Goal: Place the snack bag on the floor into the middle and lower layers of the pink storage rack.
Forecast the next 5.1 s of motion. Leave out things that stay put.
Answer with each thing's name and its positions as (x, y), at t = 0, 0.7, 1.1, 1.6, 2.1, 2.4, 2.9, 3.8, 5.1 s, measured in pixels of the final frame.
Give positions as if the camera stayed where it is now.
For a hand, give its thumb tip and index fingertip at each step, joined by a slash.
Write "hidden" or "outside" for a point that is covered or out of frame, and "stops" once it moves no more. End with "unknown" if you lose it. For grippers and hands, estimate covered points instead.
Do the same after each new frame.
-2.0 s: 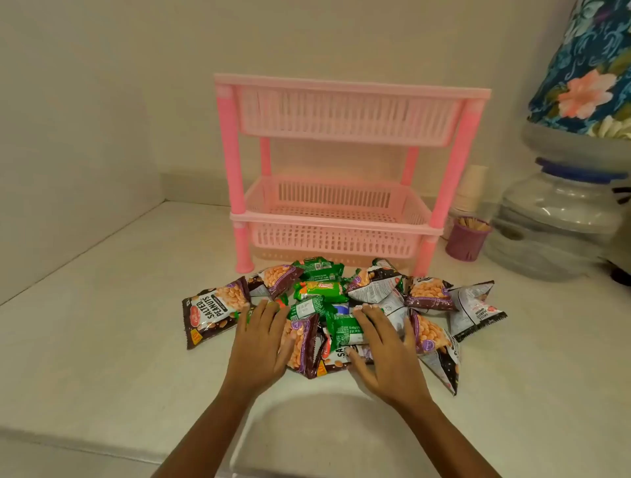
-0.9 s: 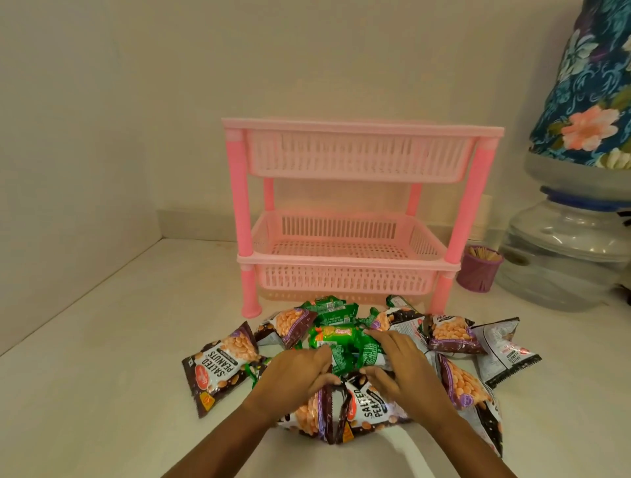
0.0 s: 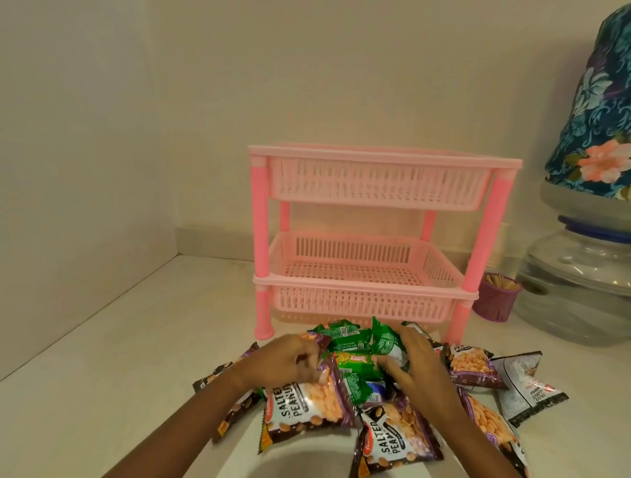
salted peanuts bag: (304, 402) (318, 248) (308, 254) (305, 261) stops
green biscuit packet: (388, 344) (356, 259) (342, 270) (347, 267) stops
salted peanuts bag: (315, 340) (315, 340) (315, 340) (315, 340) (309, 352) (310, 342) (336, 255) (332, 276) (332, 276)
green biscuit packet: (356, 364) (356, 364) (356, 364) (356, 364) (347, 364) (347, 353) (371, 256) (365, 281) (365, 281)
green biscuit packet: (286, 388) (286, 388) (286, 388) (286, 388) (286, 388) (286, 388) (286, 388) (286, 388) (398, 258)
green biscuit packet: hidden hidden hidden hidden hidden hidden (349, 363) (349, 363) (425, 278)
left hand: (325, 379)/(310, 376) (294, 240)/(293, 243) (289, 251)/(286, 255) (312, 258)/(320, 255) (288, 365)/(320, 326) (313, 347)/(330, 317) (330, 257)/(342, 221) (338, 340)/(341, 341) (399, 251)/(400, 256)
right hand: (373, 353)/(381, 319) (358, 245)/(355, 251) (338, 261)/(337, 263) (349, 264)/(341, 254) (360, 373)/(342, 346) (353, 365)/(344, 336) (369, 269)/(374, 242) (361, 331)/(352, 329) (433, 260)/(437, 275)

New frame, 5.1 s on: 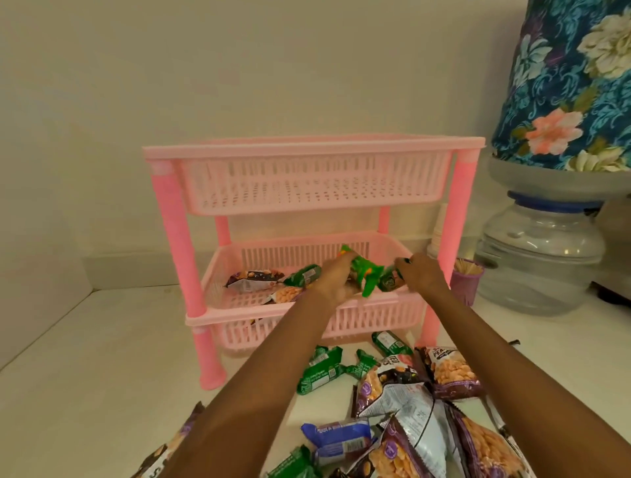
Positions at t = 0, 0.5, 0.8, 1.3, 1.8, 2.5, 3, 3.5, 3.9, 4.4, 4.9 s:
salted peanuts bag: (386, 384) (386, 384) (388, 379) (373, 360) (368, 316) (260, 288) (251, 293) stops
salted peanuts bag: (422, 422) (422, 422) (422, 422) (410, 425) (392, 384) (365, 259) (351, 269) stops
green biscuit packet: (294, 465) (294, 465) (294, 465) (294, 465) (294, 465) (294, 465) (294, 465) (294, 465) (294, 465) outside (257, 214)
salted peanuts bag: (386, 456) (386, 456) (386, 456) (386, 456) (386, 456) (386, 456) (386, 456) (386, 456) (386, 456) outside (354, 221)
left hand: (360, 256)/(364, 262) (378, 321)/(389, 314) (387, 401)/(378, 357) (375, 375)/(362, 352) (372, 330)/(357, 303) (254, 290)/(242, 279) (255, 268)/(254, 287) (290, 336)/(281, 302) (321, 449)/(306, 391) outside/(295, 418) (274, 229)/(256, 169)
right hand: (398, 259)/(404, 274) (418, 331)/(401, 320) (404, 385)/(418, 354) (378, 408)/(405, 381) (377, 359)/(383, 339) (365, 241)/(363, 243) (378, 255)/(367, 248) (357, 384)/(346, 375) outside/(333, 454) outside/(344, 447) (356, 246)/(352, 205)

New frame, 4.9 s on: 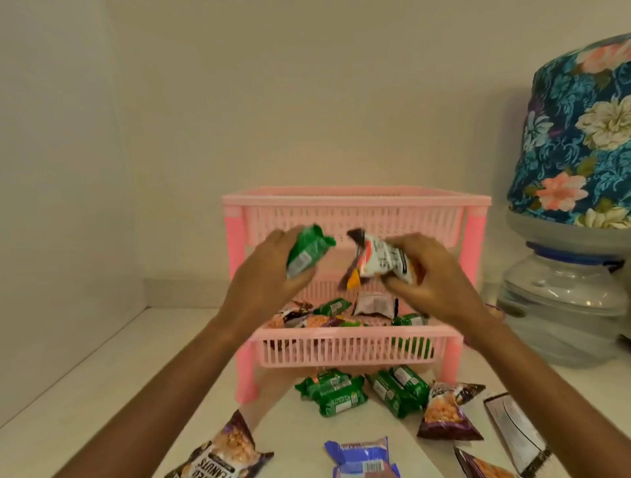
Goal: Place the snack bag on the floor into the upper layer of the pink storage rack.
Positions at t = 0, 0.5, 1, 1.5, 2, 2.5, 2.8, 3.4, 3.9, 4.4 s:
green biscuit packet: (309, 250) (294, 175) (282, 200) (271, 221) stops
salted peanuts bag: (379, 260) (336, 171) (347, 224) stops
salted peanuts bag: (223, 454) (223, 454) (223, 454) (223, 454) (223, 466) (275, 324) (280, 245) (308, 182) (333, 156) (323, 194)
blue biscuit packet: (361, 458) (361, 458) (361, 458) (361, 458) (352, 456) (364, 309) (386, 226) (394, 223) stops
left hand: (318, 262)/(307, 217) (292, 182)/(289, 159) (286, 228)/(285, 198) (276, 415)/(251, 365) (232, 466)/(230, 413) (292, 329)/(288, 279) (300, 258)/(292, 211) (317, 192)/(301, 148) (333, 163)/(325, 125) (312, 183)/(300, 152)
right hand: (380, 279)/(378, 247) (346, 172)/(344, 152) (363, 224)/(352, 212) (341, 425)/(334, 409) (349, 475)/(335, 429) (348, 325)/(356, 287) (367, 241)/(381, 202) (412, 189)/(401, 193) (416, 188)/(403, 195) (415, 183)/(404, 190)

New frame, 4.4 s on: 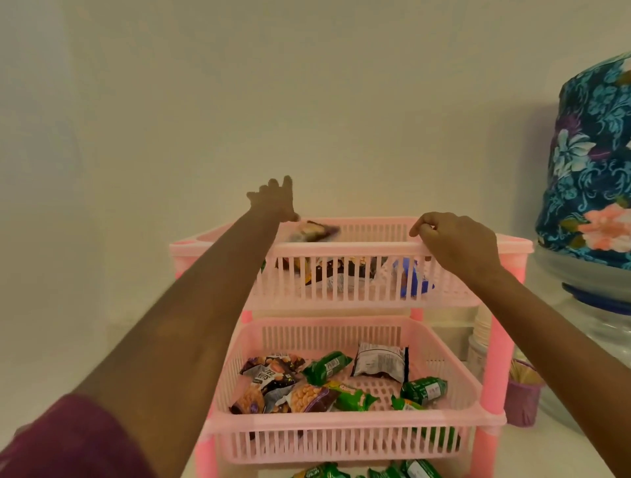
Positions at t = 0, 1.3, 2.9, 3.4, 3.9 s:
salted peanuts bag: (312, 233) (297, 263) stops
bunch of green biscuit packets: outside outside outside (368, 404) (404, 217)
bunch of green biscuit packets: (404, 470) (404, 470) outside outside (412, 455)
left hand: (299, 218)/(285, 180) (356, 447)/(368, 417) outside unknown
right hand: (428, 221)/(413, 228) (395, 447)/(399, 416) outside outside outside/(401, 462)

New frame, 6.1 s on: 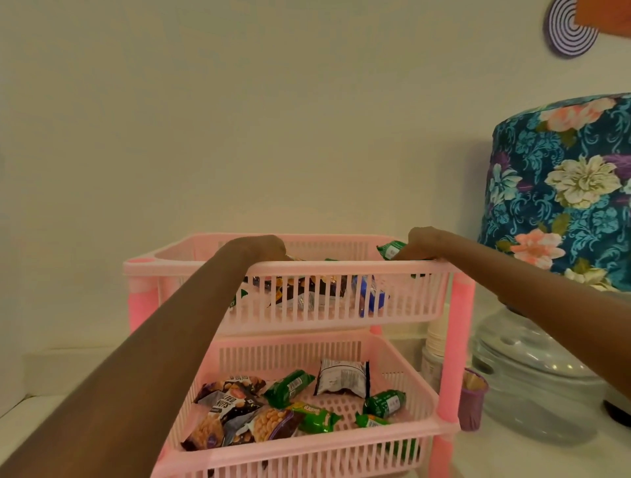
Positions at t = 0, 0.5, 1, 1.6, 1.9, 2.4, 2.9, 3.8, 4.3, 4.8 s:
bunch of green biscuit packets: (238, 295) (207, 302) stops
bunch of green biscuit packets: (395, 252) (407, 294) stops
green biscuit packet: outside outside outside outside outside outside (324, 421) (321, 426) hidden hidden
salted peanuts bag: outside outside outside outside outside outside (407, 397) (329, 391) (341, 389) (341, 389)
left hand: (288, 264)/(282, 261) (301, 253)/(291, 263) (355, 443)/(354, 402) outside outside outside/(339, 416) (319, 420)/(325, 418) (313, 398)/(308, 413) (311, 409)/(303, 423) outside/(322, 476)
right hand: (389, 262)/(406, 256) (428, 243)/(427, 238) (440, 452)/(438, 430) outside outside outside (405, 370)/(410, 371) (329, 396)/(324, 380) (348, 398)/(356, 419) outside

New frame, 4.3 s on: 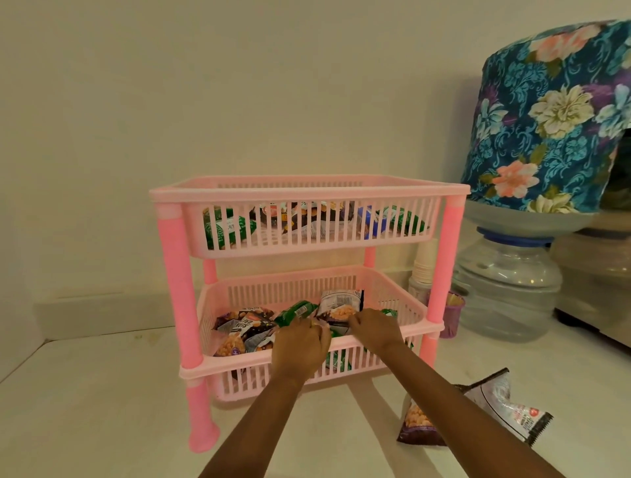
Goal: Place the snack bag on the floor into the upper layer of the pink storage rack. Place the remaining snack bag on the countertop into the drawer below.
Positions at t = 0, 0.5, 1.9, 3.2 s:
left hand: (323, 321)/(315, 335) (351, 419)/(336, 368) outside outside
right hand: (352, 314)/(358, 330) (381, 394)/(374, 371) outside outside

